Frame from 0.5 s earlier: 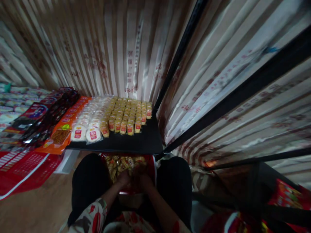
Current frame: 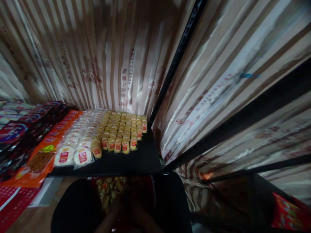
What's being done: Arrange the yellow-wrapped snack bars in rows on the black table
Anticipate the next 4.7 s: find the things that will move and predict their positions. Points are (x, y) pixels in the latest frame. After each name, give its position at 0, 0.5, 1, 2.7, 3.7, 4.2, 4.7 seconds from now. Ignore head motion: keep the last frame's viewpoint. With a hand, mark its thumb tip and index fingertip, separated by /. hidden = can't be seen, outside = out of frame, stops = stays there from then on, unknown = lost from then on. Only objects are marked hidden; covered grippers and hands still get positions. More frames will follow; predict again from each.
yellow-wrapped snack bar: hidden hidden (123, 191) (133, 149) hidden (146, 129) (146, 129)
left hand: (126, 203)/(128, 200) (122, 190)/(122, 188) (121, 187)/(119, 186) (130, 158)/(130, 156) unknown
right hand: (124, 206)/(121, 201) (130, 193)/(126, 187) (127, 193)/(124, 193) (109, 215)/(95, 223) unknown

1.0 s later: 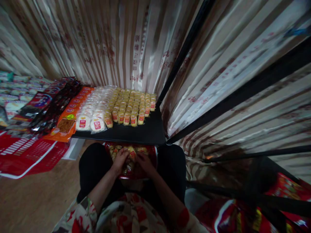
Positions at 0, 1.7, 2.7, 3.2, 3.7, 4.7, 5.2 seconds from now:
yellow-wrapped snack bar: (132, 154) (140, 120) hidden (154, 109) stops
left hand: (130, 151)/(129, 151) (138, 127)/(139, 125) unknown
right hand: (135, 156)/(132, 156) (122, 155)/(112, 160) unknown

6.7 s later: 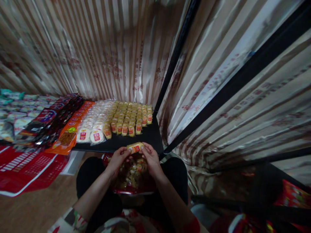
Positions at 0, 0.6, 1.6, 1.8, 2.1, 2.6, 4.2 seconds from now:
yellow-wrapped snack bar: (136, 148) (142, 145) (152, 123) (151, 123) stops
left hand: (133, 149)/(131, 149) (141, 144)/(139, 144) (151, 127)/(152, 125) (151, 126)/(151, 125) (150, 126)/(151, 124) (150, 126)/(150, 124) (135, 171)/(135, 171)
right hand: (141, 147)/(142, 144) (146, 146)/(151, 137) (154, 122)/(154, 121) (153, 121)/(153, 120) (152, 123)/(153, 120) (152, 123)/(152, 119) (135, 170)/(131, 168)

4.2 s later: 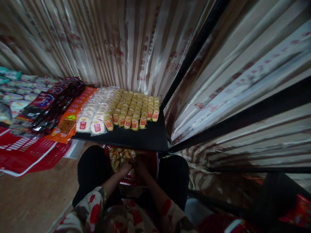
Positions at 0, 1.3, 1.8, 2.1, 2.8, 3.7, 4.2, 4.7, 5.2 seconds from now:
yellow-wrapped snack bar: hidden hidden (131, 155) (139, 144) (154, 121) (156, 116) stops
left hand: (135, 165)/(135, 164) (128, 160)/(131, 155) (133, 157)/(133, 150) (139, 148)/(137, 140) (149, 133)/(152, 127) (148, 130)/(150, 123) (148, 132)/(152, 125) (147, 131)/(150, 124) (148, 136)/(154, 130)
right hand: (135, 164)/(131, 160) (136, 161)/(131, 156) (135, 162)/(133, 157) (141, 151)/(140, 146) (156, 123)/(158, 123) (152, 123)/(151, 121) (153, 123)/(150, 120) (153, 123)/(151, 121) (156, 128)/(153, 125)

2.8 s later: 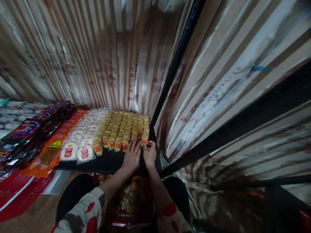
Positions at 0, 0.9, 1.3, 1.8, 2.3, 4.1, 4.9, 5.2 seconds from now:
yellow-wrapped snack bar: hidden hidden hidden hidden hidden (127, 182) (141, 163) (145, 145)
left hand: (139, 154)/(142, 147) (138, 151)/(140, 142) (138, 152)/(142, 145) (137, 152)/(141, 144) (139, 158)/(144, 150) (127, 185)/(126, 182) (136, 171)/(134, 158) (143, 161)/(144, 152)
right hand: (146, 143)/(148, 142) (142, 142)/(141, 140) (143, 142)/(140, 139) (143, 143)/(141, 140) (146, 148)/(143, 145) (136, 190)/(134, 186) (140, 171)/(139, 166) (145, 151)/(146, 148)

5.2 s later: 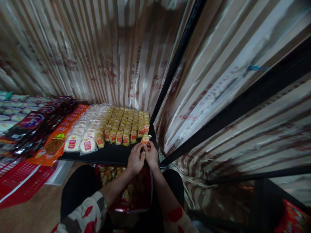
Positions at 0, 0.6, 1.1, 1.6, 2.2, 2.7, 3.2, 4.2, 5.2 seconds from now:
yellow-wrapped snack bar: (145, 139) (141, 134) stops
yellow-wrapped snack bar: hidden hidden hidden hidden hidden hidden hidden (132, 174) (149, 134)
left hand: (142, 152)/(144, 145) (140, 146)/(141, 140) (141, 146)/(142, 139) (139, 149)/(142, 145) (128, 186)/(130, 186) unknown
right hand: (145, 144)/(145, 141) (143, 140)/(144, 135) (143, 140)/(141, 138) (145, 142)/(146, 139) (135, 183)/(131, 181) (130, 191)/(127, 187) (132, 192)/(130, 196) (134, 178)/(136, 168) (151, 137)/(153, 131)

